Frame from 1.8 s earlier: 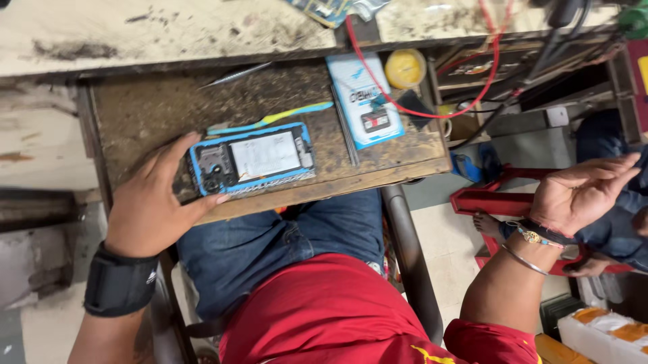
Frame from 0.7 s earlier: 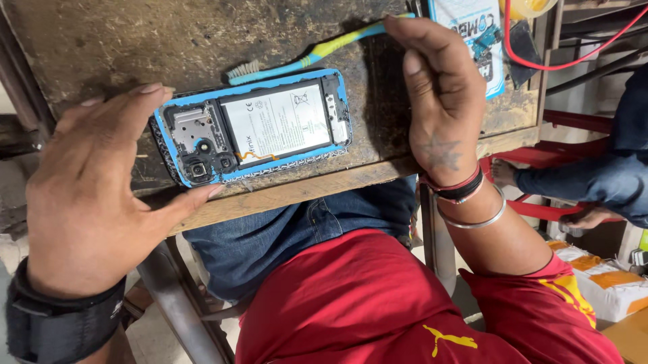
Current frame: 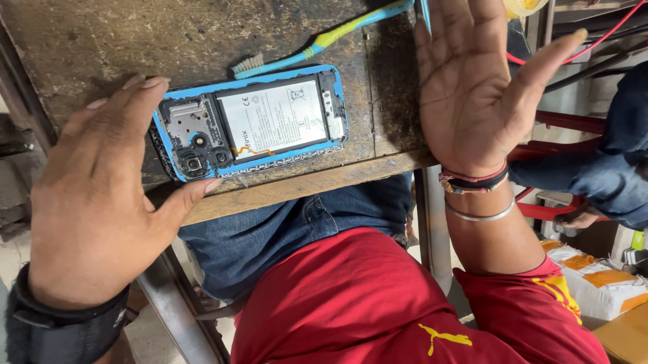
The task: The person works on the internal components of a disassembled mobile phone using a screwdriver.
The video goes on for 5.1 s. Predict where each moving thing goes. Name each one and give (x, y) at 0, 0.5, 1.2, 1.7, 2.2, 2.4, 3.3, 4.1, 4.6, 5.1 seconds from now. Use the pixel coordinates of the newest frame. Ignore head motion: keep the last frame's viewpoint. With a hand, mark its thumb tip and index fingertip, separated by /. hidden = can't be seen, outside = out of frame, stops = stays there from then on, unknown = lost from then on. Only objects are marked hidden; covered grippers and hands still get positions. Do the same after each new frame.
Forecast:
silver precision screwdriver: outside outside outside (234, 15) (489, 157) (506, 169) (497, 118) (487, 124) (404, 150) (399, 160)
opened blue phone: (251, 123) (247, 123) (250, 131) (249, 146) (252, 150) (253, 145) (258, 125) (258, 130) (248, 142) (249, 141)
left hand: (207, 187)/(152, 84) (207, 187)/(149, 91) (206, 194)/(146, 95) (214, 204)/(148, 107) (210, 204)/(148, 111) (214, 201)/(148, 109) (234, 193)/(157, 96) (274, 194)/(242, 137) (312, 178)/(307, 164) (307, 174)/(301, 168)
right hand: (563, 63)/outside (564, 32)/(530, 10) (401, 52)/(410, 36) (279, 35)/outside (471, 147)/(497, 151) (488, 153)/(511, 158) (480, 119)/(551, 104) (483, 116)/(548, 95) (407, 139)/(473, 103) (400, 149)/(471, 121)

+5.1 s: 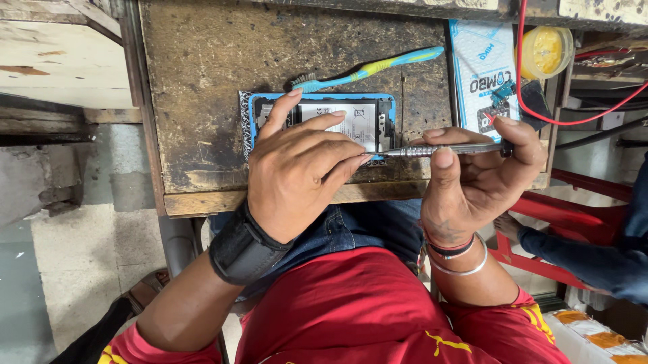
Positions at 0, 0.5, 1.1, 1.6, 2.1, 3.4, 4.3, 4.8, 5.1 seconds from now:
silver precision screwdriver: (446, 150) (478, 133) (470, 126) (456, 128) (414, 133) hidden (599, 38) hidden hidden
left hand: (364, 158)/(360, 152) (369, 163)/(362, 121) (365, 159)/(357, 125) (366, 159)/(356, 125) (365, 157)/(357, 124) (367, 154)/(364, 120) (363, 162)/(353, 131) (365, 159)/(352, 128) (364, 157)/(352, 126)
right hand: (443, 147)/(504, 130) (472, 131)/(546, 118) (458, 125)/(528, 105) (445, 127)/(507, 102) (420, 133)/(433, 109) (414, 146)/(419, 115) (531, 59)/outside unknown

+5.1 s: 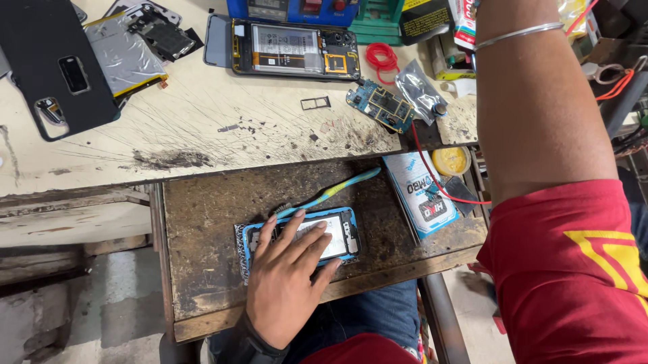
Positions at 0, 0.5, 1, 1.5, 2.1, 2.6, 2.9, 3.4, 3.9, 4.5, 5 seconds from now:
silver precision screwdriver: hidden hidden (455, 248) (454, 239) (453, 237) (438, 240) (434, 239) (430, 243) (425, 246) (433, 247) (429, 253)
left hand: (337, 262)/(325, 238) (340, 266)/(328, 240) (342, 270)/(333, 239) (345, 277)/(337, 242) (364, 270)/(361, 250) (369, 267)/(367, 245) (370, 266)/(367, 245) (371, 272)/(367, 251) (367, 269)/(365, 262) (366, 265)/(367, 254) (368, 268)/(366, 259)

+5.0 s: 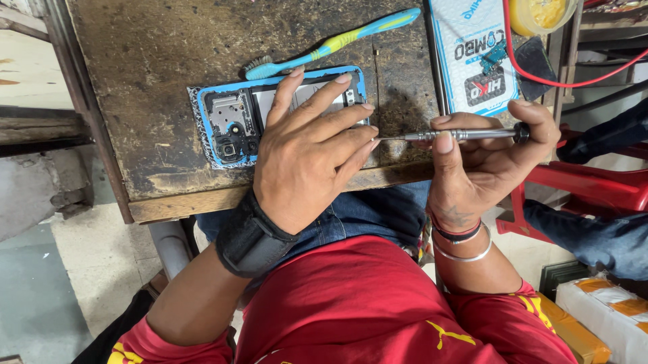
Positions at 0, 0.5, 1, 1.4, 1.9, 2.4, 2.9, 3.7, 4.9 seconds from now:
silver precision screwdriver: (460, 134) (454, 137) (452, 137) (460, 131) (436, 126) (443, 119) (447, 113) (446, 106) (439, 133)
left hand: (370, 146)/(369, 136) (367, 147)/(367, 136) (375, 152)/(371, 122) (326, 160)/(304, 103) (248, 171)/(201, 76) (244, 171)/(201, 77) (244, 170)/(202, 78) (249, 171)/(207, 85) (347, 153)/(344, 148)
right hand: (442, 128)/(513, 112) (436, 133)/(515, 118) (437, 133)/(514, 118) (435, 132)/(523, 110) (410, 129)/(486, 107) (415, 124)/(495, 93) (427, 107)/(497, 82) (428, 98)/(485, 76) (421, 126)/(489, 110)

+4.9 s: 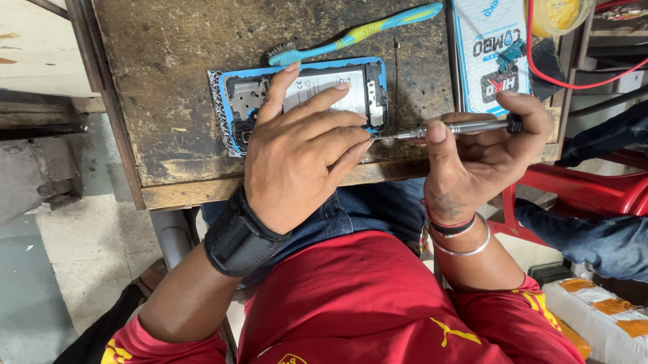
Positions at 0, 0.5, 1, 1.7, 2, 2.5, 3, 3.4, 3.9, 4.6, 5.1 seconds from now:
silver precision screwdriver: (454, 128) (450, 140) (424, 98) (331, 84) (304, 91) (265, 100) (241, 120) (246, 113) (388, 100) (571, 84) (503, 101)
opened blue phone: (304, 104) (302, 105) (289, 106) (278, 104) (276, 104) (281, 104) (273, 105) (278, 105) (287, 103) (299, 90) (301, 90)
left hand: (366, 144)/(361, 139) (367, 146)/(362, 135) (238, 98)/(221, 59) (230, 105)/(223, 70) (228, 105)/(220, 74) (229, 104)/(221, 72) (219, 97)/(220, 70) stops
right hand: (436, 121)/(503, 108) (429, 135)/(508, 123) (395, 101)/(480, 67) (317, 100)/(347, 32) (288, 105)/(299, 48) (261, 113)/(255, 72) (255, 117)/(239, 82) (255, 119)/(240, 77) (243, 130)/(223, 99) (578, 87)/(562, 81) (509, 106)/(515, 99)

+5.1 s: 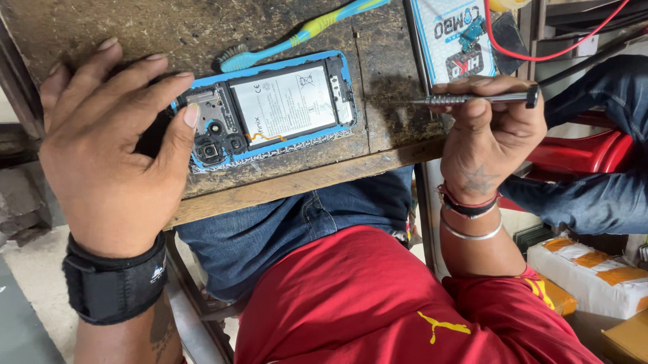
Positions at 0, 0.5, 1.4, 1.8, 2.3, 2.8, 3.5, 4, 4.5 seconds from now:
silver precision screwdriver: (471, 99) (453, 93) (391, 98) (299, 112) (284, 121) (259, 43) (216, 71) (189, 73) (195, 74)
opened blue phone: (266, 110) (265, 110) (251, 124) (245, 131) (239, 131) (247, 125) (247, 124) (243, 124) (250, 129)
left hand: (178, 129)/(175, 99) (182, 123)/(178, 94) (225, 144)/(207, 112) (229, 148)/(224, 139) (217, 139)/(209, 134) (178, 114)/(148, 74) (180, 115)/(159, 83) (173, 113)/(164, 87) (173, 114)/(166, 88)
right hand: (477, 105)/(482, 95) (457, 95)/(458, 91) (402, 107)/(412, 86) (298, 120)/(318, 91) (267, 131)/(295, 100) (256, 66)/outside (214, 74)/(195, 28) (194, 76)/(153, 19) (199, 93)/(152, 30)

